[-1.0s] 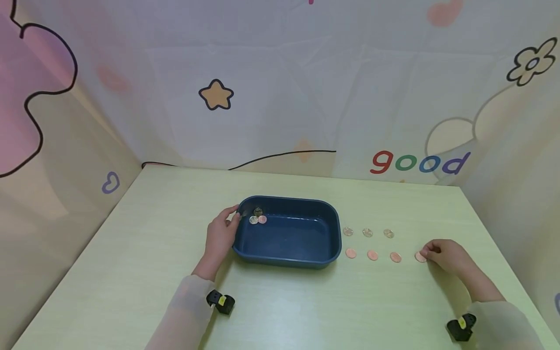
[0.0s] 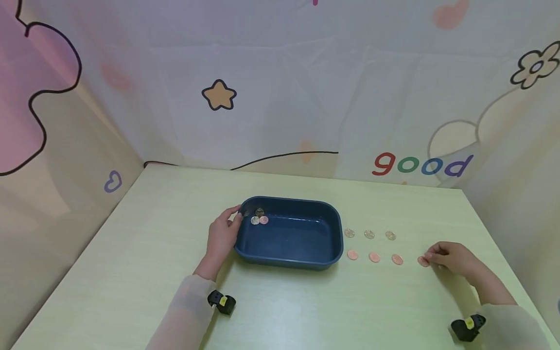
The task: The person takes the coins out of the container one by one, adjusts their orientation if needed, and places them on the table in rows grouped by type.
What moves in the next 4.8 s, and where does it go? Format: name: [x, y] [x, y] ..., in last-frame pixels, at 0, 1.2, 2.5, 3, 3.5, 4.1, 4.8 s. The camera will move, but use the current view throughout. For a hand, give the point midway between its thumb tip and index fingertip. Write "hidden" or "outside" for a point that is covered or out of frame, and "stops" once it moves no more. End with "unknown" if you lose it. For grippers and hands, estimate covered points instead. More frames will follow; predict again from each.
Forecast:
silver coin: [255, 221] [255, 221] [255, 221] [252, 227] [252, 228] [256, 229] [279, 209]
right hand: [419, 249] [318, 201] [261, 216] [261, 221] [257, 223] [260, 220] [284, 204]

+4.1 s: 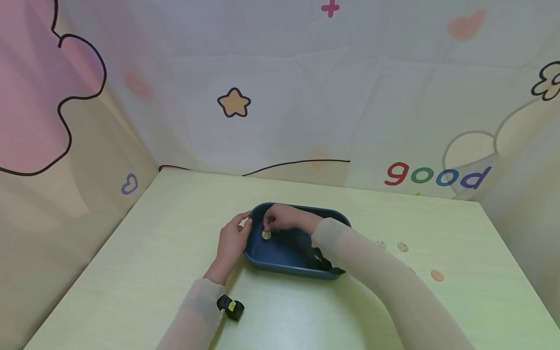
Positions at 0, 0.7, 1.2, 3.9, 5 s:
silver coin: [266, 234] [290, 216] [346, 216] [425, 249] hidden
right hand: [271, 226] [295, 210] [347, 212] [422, 232] [323, 203]

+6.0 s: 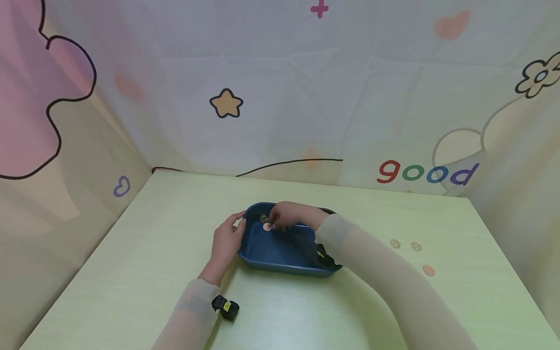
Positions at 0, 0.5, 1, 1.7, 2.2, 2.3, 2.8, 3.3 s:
copper coin: [267, 227] [267, 227] [267, 232] [274, 239] [274, 223] [278, 219] [323, 213] [378, 222]
right hand: [275, 222] [272, 222] [270, 228] [278, 231] [280, 217] [283, 214] [325, 209] [376, 217]

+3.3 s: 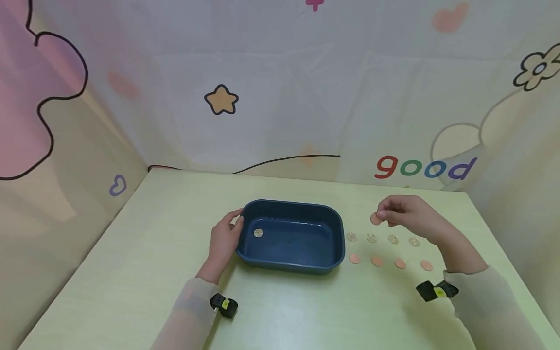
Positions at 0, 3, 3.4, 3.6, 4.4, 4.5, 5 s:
copper coin: [375, 219] [450, 266] stops
right hand: [374, 213] [440, 242] [404, 210] [371, 201] [281, 210] [276, 214] [266, 224]

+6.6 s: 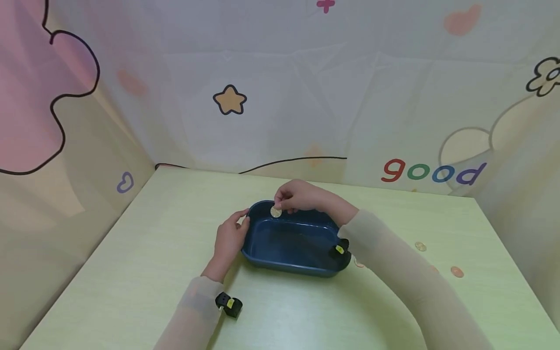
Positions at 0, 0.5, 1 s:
silver coin: [276, 211] [339, 219] [404, 228]
right hand: [281, 207] [339, 215] [396, 222]

